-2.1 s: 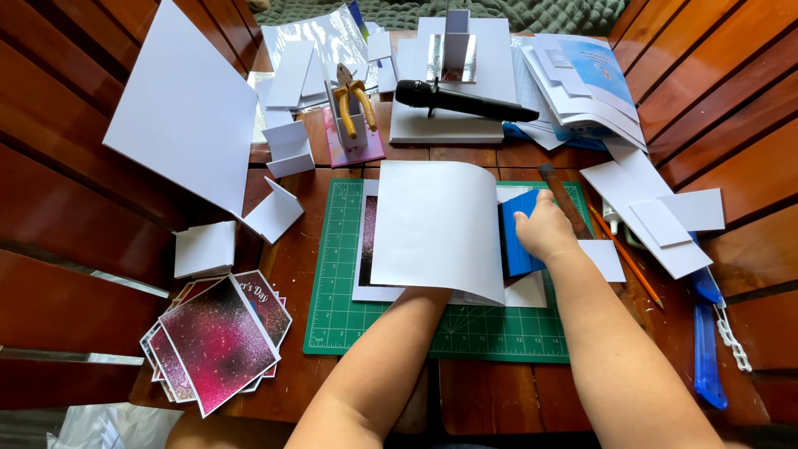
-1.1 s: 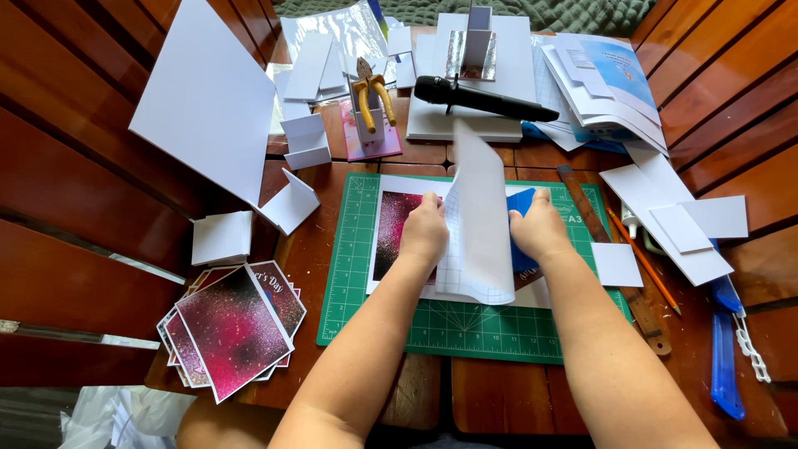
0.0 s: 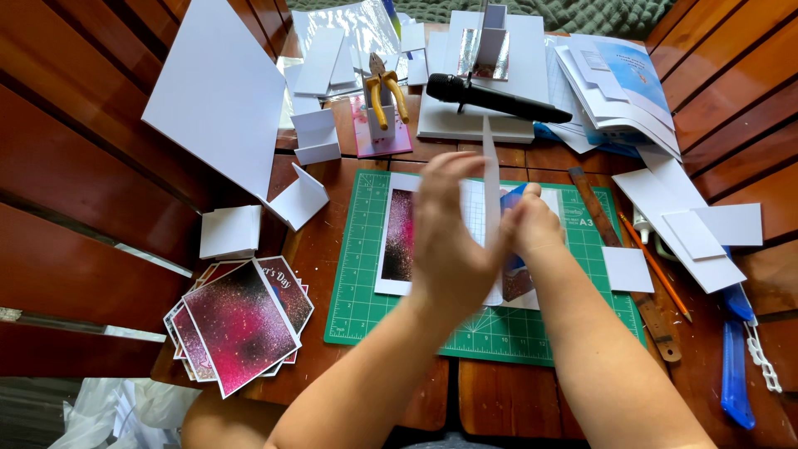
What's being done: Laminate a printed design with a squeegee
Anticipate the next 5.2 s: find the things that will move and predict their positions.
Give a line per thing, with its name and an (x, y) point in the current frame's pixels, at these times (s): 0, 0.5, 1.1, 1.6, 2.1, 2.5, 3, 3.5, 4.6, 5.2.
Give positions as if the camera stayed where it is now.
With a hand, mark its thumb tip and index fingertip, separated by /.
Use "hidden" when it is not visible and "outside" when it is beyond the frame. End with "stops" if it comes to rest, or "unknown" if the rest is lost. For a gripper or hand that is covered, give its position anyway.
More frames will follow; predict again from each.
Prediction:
blue squeegee: (514, 224) (518, 227) (518, 230) (516, 229) (517, 227) (585, 241) (527, 224) (536, 213) (534, 201) (538, 263)
laminating film with white backing paper: (485, 215) (471, 214) (440, 229) (438, 231) (439, 227) (439, 229) (438, 228) (437, 228) (437, 228) (434, 233)
left hand: (520, 204)/(482, 161) (520, 305)/(514, 291) (484, 281)/(471, 256) (482, 280)/(468, 256) (484, 281)/(485, 258) (483, 283)/(484, 259) (490, 283)/(488, 262) (491, 285)/(486, 263) (491, 285)/(490, 264) (491, 262)/(493, 241)
right hand: (507, 209)/(533, 197) (511, 210)/(535, 199) (508, 219)/(539, 199) (508, 217)/(540, 196) (507, 217)/(538, 195) (576, 230)/(614, 210) (542, 231)/(533, 215) (525, 204)/(514, 208) (523, 192)/(511, 194) (521, 251)/(513, 255)

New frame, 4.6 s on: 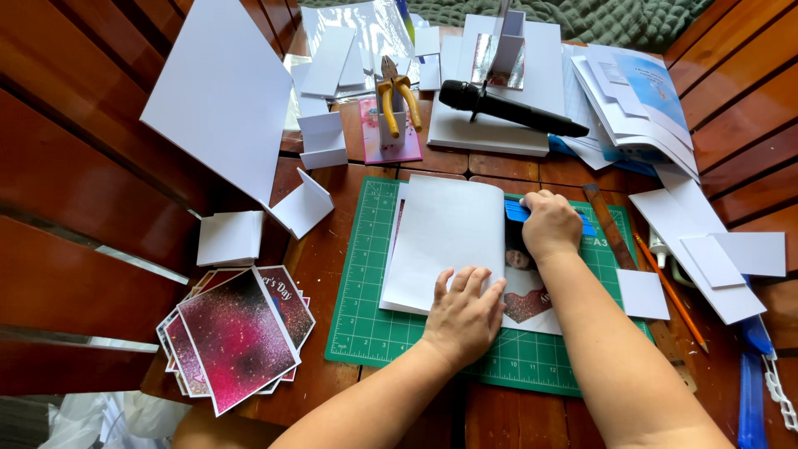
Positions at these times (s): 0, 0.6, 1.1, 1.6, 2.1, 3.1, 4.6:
blue squeegee: (547, 217) (551, 284) (556, 322) (555, 301) (557, 304) (552, 290) (580, 275)
left hand: (503, 306)/(502, 284) (504, 282)/(507, 261) (524, 258)/(525, 242) (526, 255)/(526, 248) (530, 255)/(529, 246) (526, 240)/(535, 242) (524, 243)/(534, 243)
right hand: (537, 208)/(524, 208) (534, 271)/(525, 273) (536, 310)/(526, 310) (544, 300)/(532, 299) (549, 302)/(535, 302) (561, 295)/(546, 290) (588, 281)/(577, 271)

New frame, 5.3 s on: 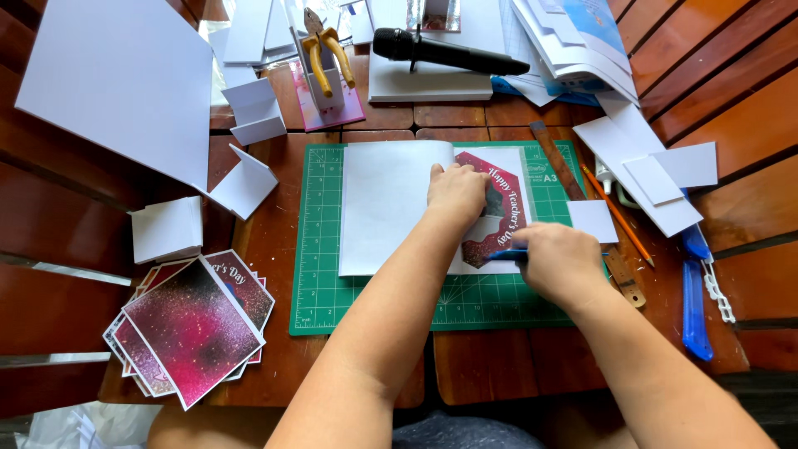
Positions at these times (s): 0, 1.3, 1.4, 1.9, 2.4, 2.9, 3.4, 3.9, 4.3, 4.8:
blue squeegee: (524, 254) (515, 244) (519, 267) (549, 247) (512, 246) (494, 245) (497, 262) (496, 261) (499, 270) (544, 245)
right hand: (525, 257)/(516, 255) (499, 248)/(496, 247) (507, 268)/(499, 267) (531, 233)/(559, 201) (492, 232)/(525, 206) (472, 228)/(502, 205) (475, 247)/(504, 220) (473, 245)/(504, 220) (471, 254)/(503, 227) (520, 228)/(549, 213)

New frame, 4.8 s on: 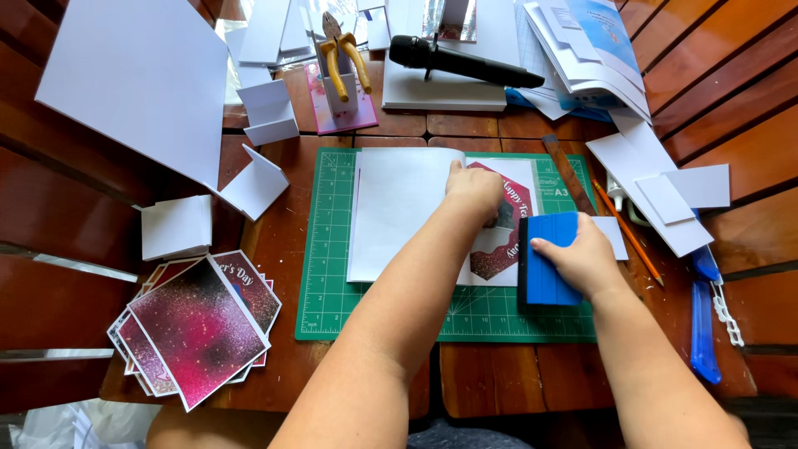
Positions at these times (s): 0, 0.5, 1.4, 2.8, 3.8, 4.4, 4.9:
blue squeegee: (552, 259) (526, 227) (527, 207) (523, 194) (503, 194) (493, 191) (494, 203)
left hand: (495, 216)/(491, 197) (488, 197)/(490, 197) (488, 196)/(489, 200) (475, 210)/(478, 196) (369, 222)/(363, 213) stops
right hand: (529, 242)/(559, 228) (509, 209)/(540, 196) (510, 191)/(544, 182) (503, 180)/(543, 166) (486, 181)/(524, 161) (479, 177)/(514, 156) (479, 186)/(515, 170)

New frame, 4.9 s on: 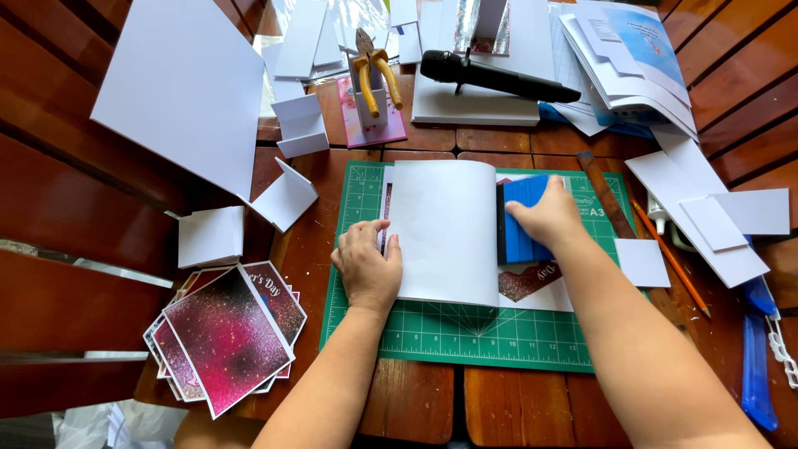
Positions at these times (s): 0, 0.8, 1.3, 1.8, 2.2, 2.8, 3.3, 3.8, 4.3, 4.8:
blue squeegee: (525, 221) (526, 208) (526, 224) (525, 203) (529, 205) (523, 200) (521, 205) (531, 208) (521, 204) (529, 237)
small white square board: (641, 262) (641, 262) (641, 262) (641, 262) (641, 262) (641, 262) (642, 267) (595, 305) (535, 354) (494, 217)
left hand: (392, 237)/(387, 227) (376, 234)/(372, 223) (384, 232)/(380, 220) (378, 231)/(377, 217) (380, 230)/(379, 217) (560, 347)/(541, 337) (632, 297)/(640, 260) (631, 320)/(619, 287) (531, 391)/(524, 320) (484, 249)/(490, 201)
right hand: (510, 203)/(548, 187) (511, 193)/(551, 173) (508, 208)/(550, 191) (511, 188)/(552, 169) (513, 191)/(555, 170) (509, 186)/(552, 162) (509, 191)/(551, 168) (518, 196)/(561, 171) (508, 189)/(547, 166) (515, 222)/(555, 203)

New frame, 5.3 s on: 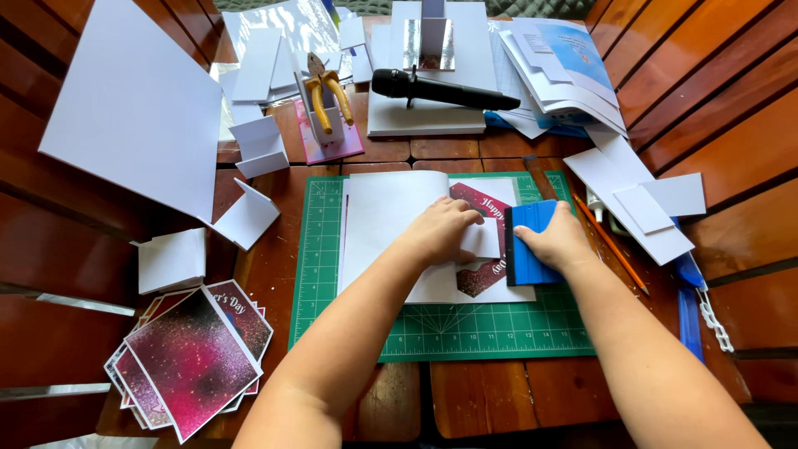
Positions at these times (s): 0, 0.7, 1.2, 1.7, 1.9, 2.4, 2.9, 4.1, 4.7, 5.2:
blue squeegee: (534, 243) (529, 204) (573, 242) (499, 214) (505, 191) (504, 183) (499, 205) (527, 212) (526, 203) (535, 207)
left hand: (472, 259)/(480, 225) (474, 262)/(476, 238) (479, 253)/(477, 236) (474, 246)/(473, 241) (478, 248)/(478, 231) (476, 246)/(479, 229) (476, 252)/(475, 244) (474, 246)/(479, 228) (473, 247)/(477, 227) (469, 250)/(474, 238)
right hand: (518, 228)/(558, 213) (514, 191)/(552, 171) (549, 233)/(575, 201) (500, 207)/(486, 211) (499, 184)/(484, 187) (500, 174)/(486, 180) (499, 201)/(477, 204) (525, 207)/(510, 206) (520, 195)/(509, 196) (533, 208)/(529, 202)

